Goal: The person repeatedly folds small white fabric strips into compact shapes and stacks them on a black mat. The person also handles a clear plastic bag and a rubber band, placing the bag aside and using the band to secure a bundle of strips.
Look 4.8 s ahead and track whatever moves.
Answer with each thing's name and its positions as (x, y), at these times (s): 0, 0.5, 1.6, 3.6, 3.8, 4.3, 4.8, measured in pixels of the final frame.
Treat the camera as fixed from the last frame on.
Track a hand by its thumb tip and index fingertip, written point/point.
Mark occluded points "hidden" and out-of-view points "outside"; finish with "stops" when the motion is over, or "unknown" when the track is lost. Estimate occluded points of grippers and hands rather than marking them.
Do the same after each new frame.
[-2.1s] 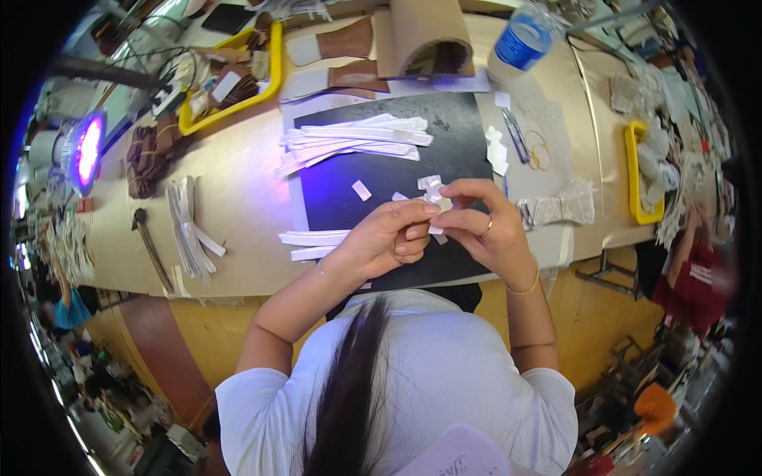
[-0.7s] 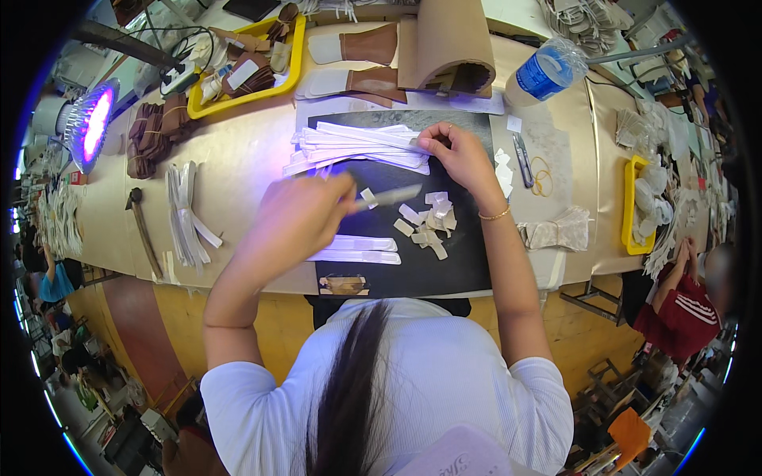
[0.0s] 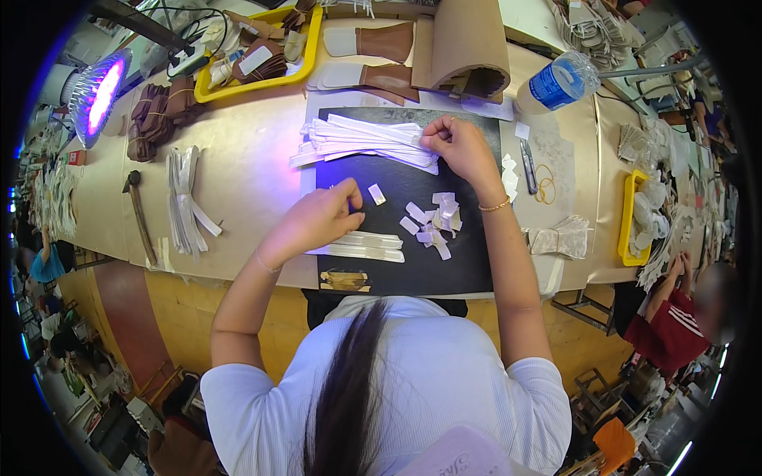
small adhesive tab: (420, 139) (423, 139) (462, 158) (426, 135) (448, 142) hidden hidden
left hand: (359, 221)/(353, 208) (371, 154)/(388, 142) (390, 131)/(388, 121) (398, 160)/(402, 143) (394, 146)/(394, 130) (389, 140)/(389, 135) (385, 136)/(383, 135)
right hand: (423, 141)/(427, 136) (430, 141)/(443, 129) (471, 152)/(470, 146) (429, 139)/(442, 119) (442, 153)/(447, 143) (416, 211)/(416, 205) (422, 213)/(423, 208)

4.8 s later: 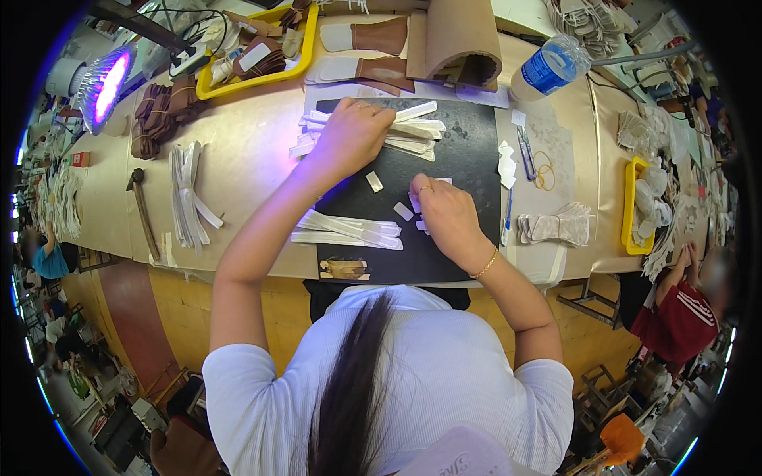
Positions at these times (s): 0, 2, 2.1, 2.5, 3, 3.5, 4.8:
small adhesive tab: hidden (413, 134) (413, 135) (410, 134) (411, 133) (408, 146) (414, 113)
white fabric strip: (387, 119) (365, 128) (365, 128) (365, 128) (365, 128) (365, 128) (356, 131)
left hand: (383, 126)/(381, 124) (395, 171)/(391, 163) (394, 173)/(391, 164) (397, 168)/(396, 158) (398, 168)/(397, 160) (393, 149)/(391, 146) (411, 156)/(408, 134)
right hand: (421, 201)/(422, 196) (422, 126)/(424, 131) (419, 127)/(423, 134) (413, 125)/(422, 132) (414, 129)/(419, 133) (443, 125)/(424, 152) (412, 109)/(422, 110)

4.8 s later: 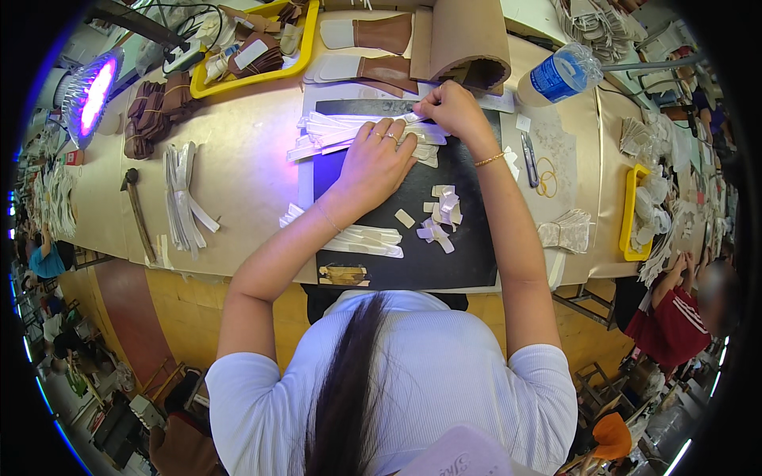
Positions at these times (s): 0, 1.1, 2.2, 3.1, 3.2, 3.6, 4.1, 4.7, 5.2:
small adhesive tab: (416, 114) (410, 106) (464, 133) (409, 137) (402, 139) (404, 137) (405, 140) hidden hidden
white fabric strip: (356, 132) (350, 123) (378, 131) (346, 236) (347, 233) hidden hidden hidden hidden
left hand: (413, 160)/(411, 137) (399, 122)/(405, 113) (383, 141)/(381, 127) (345, 251)/(346, 232) (348, 237)/(347, 219) (389, 188)/(393, 172) (380, 182)/(392, 167) (381, 137)/(384, 120) (377, 141)/(375, 137)
right hand: (415, 110)/(424, 111) (416, 106)/(420, 101) (472, 127)/(474, 132) (419, 135)/(418, 139) (411, 134)/(413, 140) (409, 131)/(411, 142) (408, 134)/(423, 136) (404, 220)/(402, 209) (411, 223)/(411, 212)

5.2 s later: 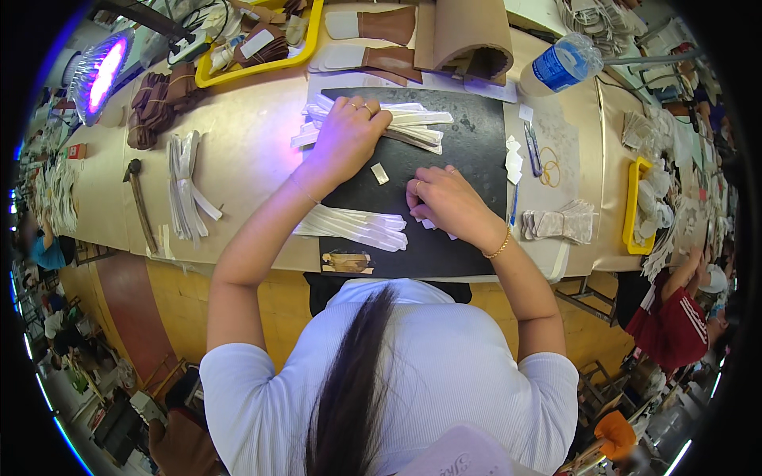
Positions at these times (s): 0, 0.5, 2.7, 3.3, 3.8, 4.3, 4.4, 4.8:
small adhesive tab: hidden hidden hidden (460, 200) (467, 179) (459, 179) (457, 182) (445, 198)
left hand: (382, 129)/(380, 125) (382, 130)/(382, 128) (433, 217)/(431, 208) (440, 217)/(451, 195) (440, 207)/(458, 175) (433, 202)/(453, 172) (435, 206)/(452, 179) (438, 207)/(439, 198)
right hand: (416, 211)/(415, 200) (433, 214)/(443, 215) (646, 452)/(654, 462) (464, 210)/(483, 199) (454, 202)/(468, 194) (452, 196)/(461, 193) (453, 198)/(461, 196) (449, 206)/(455, 205)

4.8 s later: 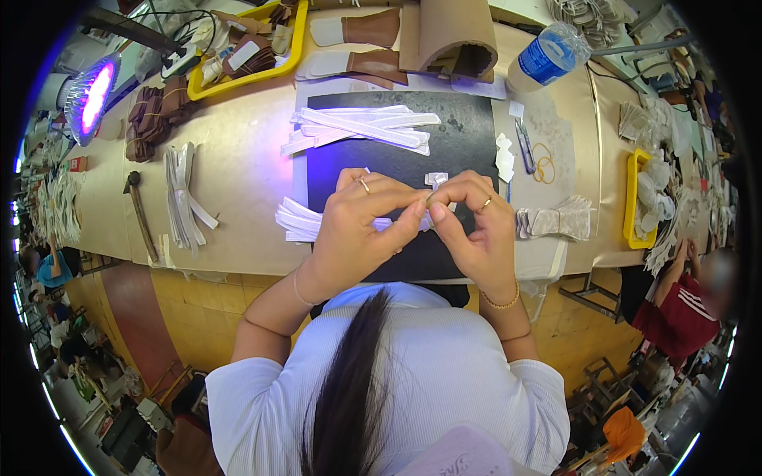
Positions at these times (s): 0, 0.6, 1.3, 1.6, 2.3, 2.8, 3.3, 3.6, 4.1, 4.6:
small adhesive tab: (427, 200) (423, 189) (430, 177) (420, 120) (413, 117) (428, 115) hidden hidden hidden hidden
left hand: (421, 209)/(422, 200) (402, 180)/(418, 191) (400, 176)/(403, 189) (389, 162)/(391, 140) (403, 165)/(403, 144) (403, 159)/(402, 143) (390, 151)/(396, 138) stops
right hand: (432, 208)/(439, 207) (518, 238)/(524, 236) (436, 171)/(433, 162) (428, 117)/(428, 116) (414, 117)/(419, 116) (428, 114)/(436, 101) (412, 127)/(413, 117) (418, 126)/(416, 120) (421, 130)/(416, 124) (410, 128)/(415, 121)

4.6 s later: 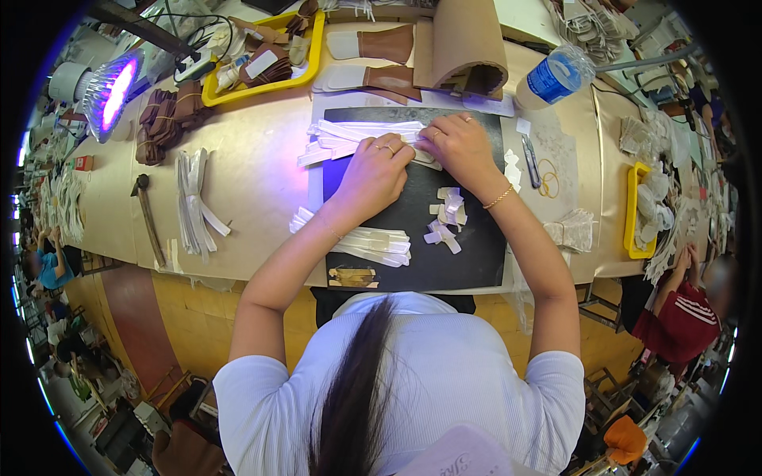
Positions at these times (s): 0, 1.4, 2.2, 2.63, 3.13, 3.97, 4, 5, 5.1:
small adhesive tab: hidden hidden (460, 132) (426, 169) (416, 179) (411, 203) (414, 205) (411, 168) (416, 152)
left hand: (402, 167)/(408, 156) (403, 170)/(409, 158) (412, 158)/(412, 146) (410, 163)/(420, 175) (408, 179)/(414, 179) (399, 203)/(402, 197) (401, 204)/(405, 199) (391, 189)/(391, 174) (388, 177)/(390, 161)
right hand: (422, 143)/(428, 137) (430, 139)/(427, 134) (466, 130)/(461, 129) (421, 178)/(431, 163) (423, 183)/(425, 184) (438, 194)/(436, 187) (435, 197)/(432, 187) (415, 169)/(418, 170) (419, 152)/(423, 154)

